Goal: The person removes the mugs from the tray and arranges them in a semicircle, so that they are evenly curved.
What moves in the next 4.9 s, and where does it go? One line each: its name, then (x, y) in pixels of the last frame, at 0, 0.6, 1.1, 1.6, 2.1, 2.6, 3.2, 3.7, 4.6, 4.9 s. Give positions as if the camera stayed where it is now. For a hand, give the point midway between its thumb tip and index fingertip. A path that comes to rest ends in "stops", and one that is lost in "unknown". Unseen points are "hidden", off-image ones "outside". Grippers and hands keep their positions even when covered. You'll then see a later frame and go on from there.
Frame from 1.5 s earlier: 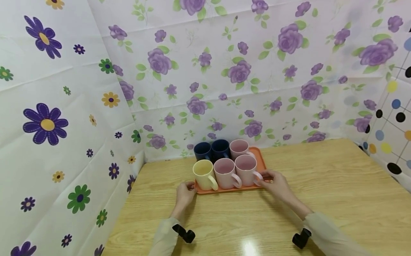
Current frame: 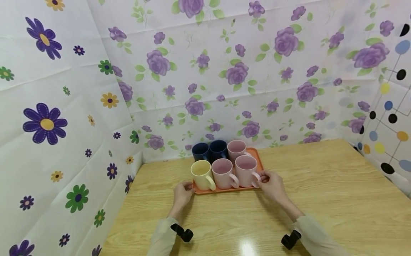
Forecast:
pink mug: (247, 171) (248, 168) (251, 171) (244, 176) (237, 184) (229, 196) (220, 207) (212, 222) (202, 240) (199, 241)
right hand: (254, 177) (257, 176) (260, 179) (256, 182) (251, 190) (243, 200) (236, 210) (229, 222) (221, 236) (217, 237)

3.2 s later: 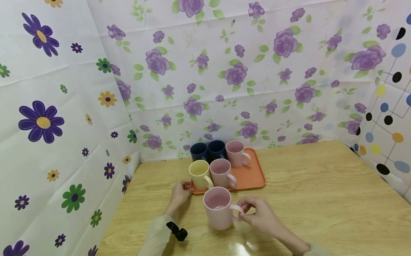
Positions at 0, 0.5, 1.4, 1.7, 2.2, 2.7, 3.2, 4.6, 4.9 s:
pink mug: (218, 208) (210, 223) (200, 240) (197, 241) (190, 246) (184, 249) stops
right hand: (235, 211) (227, 222) (219, 236) (216, 237) (209, 247) (204, 250) (212, 230) (233, 182) (231, 181)

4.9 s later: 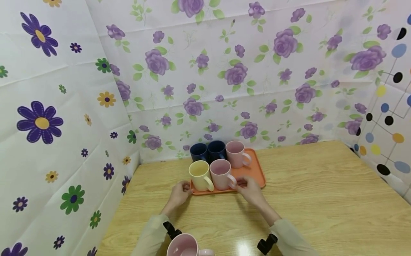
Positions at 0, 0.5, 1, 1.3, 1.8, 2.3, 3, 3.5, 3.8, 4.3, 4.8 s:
pink mug: (222, 174) (221, 174) (221, 174) (222, 174) (222, 174) (226, 173) (231, 172) (231, 173) (230, 175) (228, 175) (224, 178)
right hand: (231, 182) (229, 180) (228, 179) (228, 180) (229, 180) (232, 179) (239, 177) (240, 178) (240, 178) (240, 177) (237, 179)

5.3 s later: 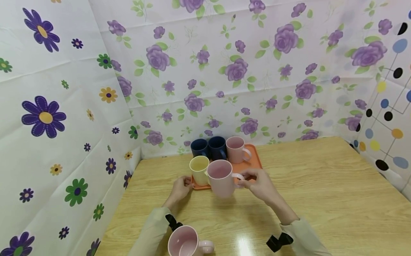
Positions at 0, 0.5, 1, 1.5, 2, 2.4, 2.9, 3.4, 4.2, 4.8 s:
pink mug: (221, 178) (216, 186) (212, 195) (208, 203) (206, 210) (203, 213) (202, 215) stops
right hand: (234, 179) (229, 185) (226, 194) (221, 201) (218, 207) (216, 213) (215, 219) (213, 213) (218, 177) (212, 174)

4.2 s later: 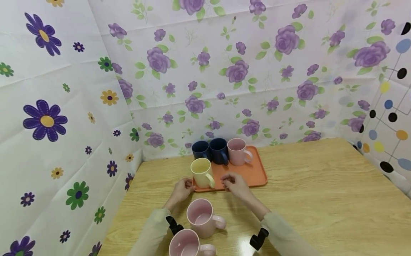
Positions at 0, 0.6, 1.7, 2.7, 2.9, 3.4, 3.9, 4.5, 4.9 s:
pale yellow mug: (202, 173) (202, 173) (203, 173) (212, 171) (215, 169) (220, 167) (222, 172) (226, 181) (226, 192)
right hand: (219, 179) (214, 177) (210, 180) (218, 175) (221, 174) (228, 172) (232, 176) (238, 184) (240, 191)

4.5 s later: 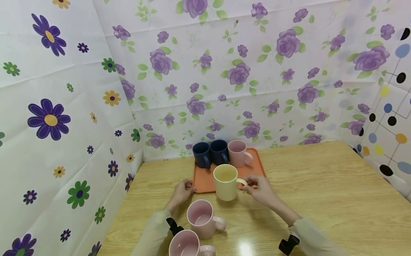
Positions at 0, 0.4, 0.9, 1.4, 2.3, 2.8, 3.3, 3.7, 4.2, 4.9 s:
pale yellow mug: (226, 182) (226, 193) (226, 199) stops
right hand: (238, 185) (240, 193) (240, 199) (241, 200) (242, 202) (245, 192) (246, 181) (249, 171) (252, 163) (247, 160)

